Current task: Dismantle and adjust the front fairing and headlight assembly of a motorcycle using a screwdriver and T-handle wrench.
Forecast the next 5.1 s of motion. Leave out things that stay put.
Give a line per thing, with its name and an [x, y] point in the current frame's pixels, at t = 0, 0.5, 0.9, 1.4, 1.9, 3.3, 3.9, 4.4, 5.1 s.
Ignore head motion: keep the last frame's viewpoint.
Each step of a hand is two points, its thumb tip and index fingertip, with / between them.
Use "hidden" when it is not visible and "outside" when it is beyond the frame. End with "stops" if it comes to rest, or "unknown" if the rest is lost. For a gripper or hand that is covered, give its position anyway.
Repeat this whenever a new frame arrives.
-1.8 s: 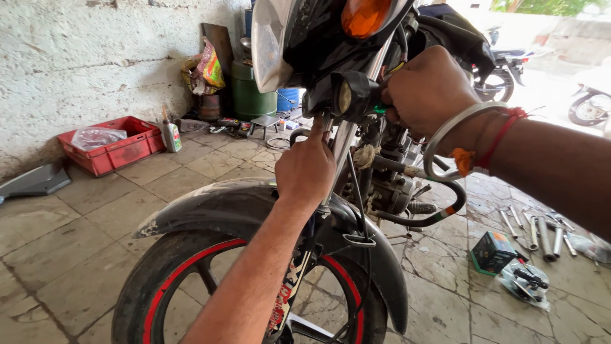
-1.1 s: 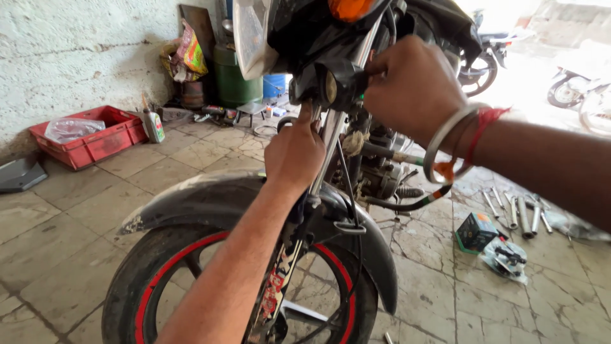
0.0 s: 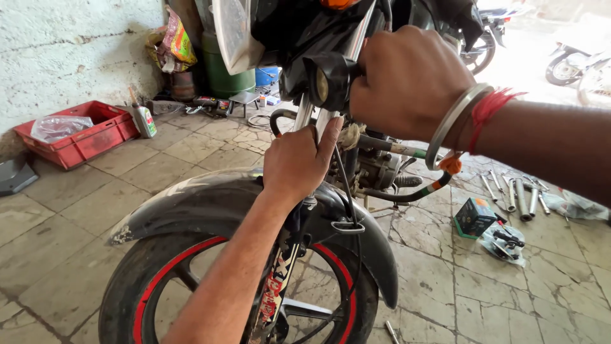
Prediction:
green-handled screwdriver: [363, 88] [363, 89] [363, 89] [362, 95] [352, 63] [386, 36] [395, 41] [404, 45] [376, 67]
dark blue cloth: [285, 124] [292, 132] [297, 139] [310, 197] [317, 216] [262, 130] [265, 151] [279, 122] [281, 118]
small black auxiliary lamp: [329, 81] [329, 81] [329, 81] [330, 90] [329, 105] [334, 86] stops
motorcycle front fairing and headlight assembly: [263, 24] [263, 24] [263, 24] [263, 24] [263, 24] [247, 58] [248, 70] [256, 53] outside
left hand: [338, 124]/[315, 159] [337, 125]/[313, 155] [328, 121]/[304, 135] [342, 79]/[342, 61] [321, 102]/[319, 85] [303, 90]/[207, 43] [301, 100]/[217, 48] [238, 53]/[288, 58] [250, 49]/[303, 84]
right hand: [372, 80]/[400, 100] [371, 91]/[400, 88] [373, 80]/[362, 71] [368, 80]/[358, 81] [365, 59]/[360, 53] [422, 33]/[430, 55] unknown

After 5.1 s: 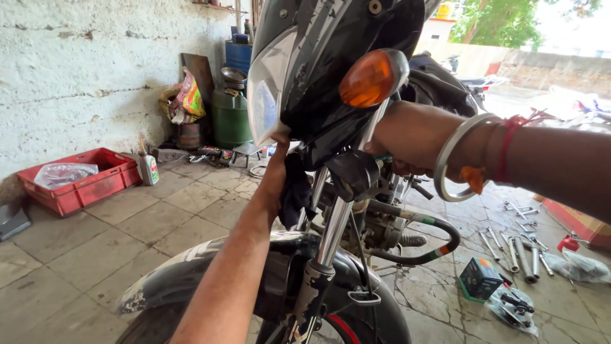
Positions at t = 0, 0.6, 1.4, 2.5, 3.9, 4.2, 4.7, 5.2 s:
green-handled screwdriver: [384, 159] hidden hidden hidden [399, 152] [402, 162] [359, 160] hidden
motorcycle front fairing and headlight assembly: [296, 72] [293, 77] [294, 74] [290, 82] [290, 93] [299, 96] [291, 92] [290, 98]
left hand: [274, 133]/[315, 159] [276, 133]/[318, 148] [282, 134]/[311, 154] [301, 141]/[314, 152] [291, 146]/[300, 154] [298, 147]/[310, 160] stops
right hand: [369, 146]/[388, 159] [373, 149]/[379, 157] [365, 145]/[372, 150] [370, 174]/[384, 168] [370, 146]/[383, 153] [380, 151]/[390, 159] [378, 171]/[390, 165] [388, 191]/[401, 174]

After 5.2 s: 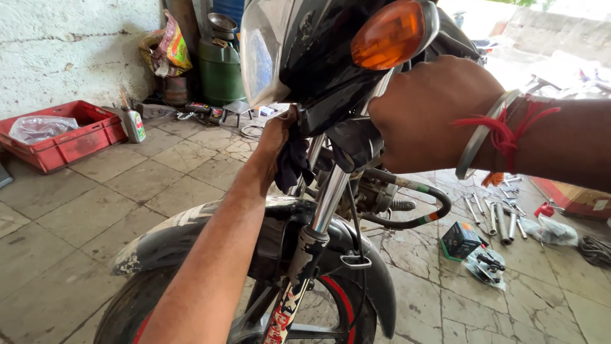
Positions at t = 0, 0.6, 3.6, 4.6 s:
steel T-handle wrench: hidden hidden outside [550, 300]
dark blue cloth: [293, 161] [283, 162] hidden [428, 246]
motorcycle front fairing and headlight assembly: [284, 46] [281, 42] [458, 128] [448, 83]
left hand: [293, 108]/[304, 119] [290, 106]/[301, 122] outside [420, 183]/[415, 172]
right hand: [392, 150]/[406, 133] [376, 125]/[398, 127] outside [580, 324]/[524, 308]

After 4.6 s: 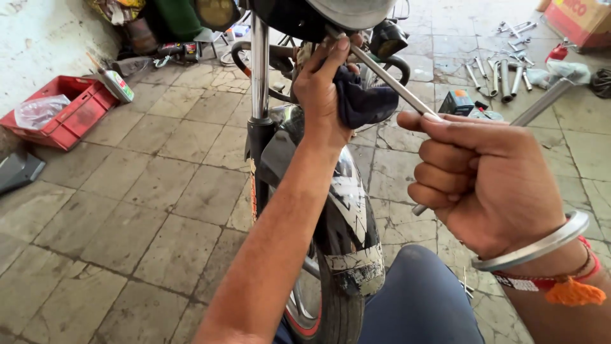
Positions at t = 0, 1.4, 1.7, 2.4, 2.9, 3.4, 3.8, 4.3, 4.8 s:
steel T-handle wrench: [420, 106] [383, 109] [406, 75] [409, 114] [407, 113] [401, 108] [402, 112] stops
dark blue cloth: [364, 101] [376, 101] [386, 112] [384, 113] [381, 108] [381, 106] stops
left hand: [343, 41]/[341, 31] [346, 27]/[361, 30] [361, 25]/[376, 42] [349, 25]/[365, 46] [345, 23]/[363, 45] [343, 21]/[362, 44] [341, 21]/[362, 43] stops
right hand: [439, 117]/[404, 119] [408, 168]/[411, 135] [445, 122]/[448, 98] [443, 190]/[461, 163] [443, 177]/[464, 150] [426, 176]/[439, 144] [429, 178]/[442, 147] [429, 168]/[427, 154] [425, 179]/[432, 170]

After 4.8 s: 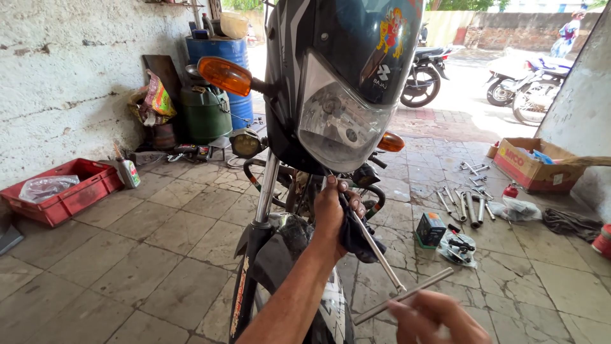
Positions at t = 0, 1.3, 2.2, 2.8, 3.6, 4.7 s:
dark blue cloth: [359, 236] [355, 235] [353, 230] [352, 230] [350, 231] [346, 228]
left hand: [331, 174]/[345, 189] [329, 173]/[343, 188] [324, 172]/[338, 187] [323, 172]/[336, 188] [322, 171]/[335, 185] [319, 170]/[331, 176]
right hand: [395, 310]/[400, 303] [401, 311]/[415, 298] [399, 296]/[387, 290] [397, 321]/[387, 314] [392, 325]/[402, 309] [386, 312]/[393, 318]

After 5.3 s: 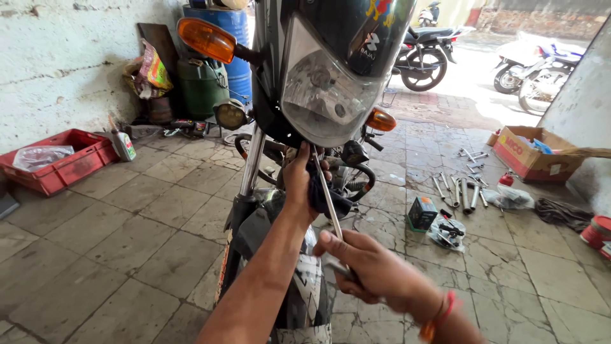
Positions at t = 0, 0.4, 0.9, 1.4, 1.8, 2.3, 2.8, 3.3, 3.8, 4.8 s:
steel T-handle wrench: [330, 205] [331, 224] [346, 211] [340, 212] [340, 212] [340, 208] [353, 214] [345, 218] [338, 206] [337, 202]
dark blue cloth: [327, 195] [321, 194] [314, 179] [311, 181] [314, 179] [312, 178] [317, 174] [317, 176] [311, 175] [321, 183]
left hand: [306, 140]/[318, 146] [315, 144]/[320, 148] [327, 141]/[329, 148] [324, 145]/[326, 152] [325, 141]/[329, 147] [321, 139]/[325, 150] [324, 138]/[325, 144] [323, 143]/[329, 147] [311, 142]/[314, 144] [317, 145]/[316, 142]
right hand: [338, 227]/[326, 243] [344, 233]/[316, 224] [370, 195]/[351, 210] [366, 202]/[340, 210] [359, 209]/[349, 216] [363, 211]/[356, 218] [372, 217]/[361, 223] [364, 220]/[352, 222] [365, 202]/[345, 205] [358, 211]/[337, 206]

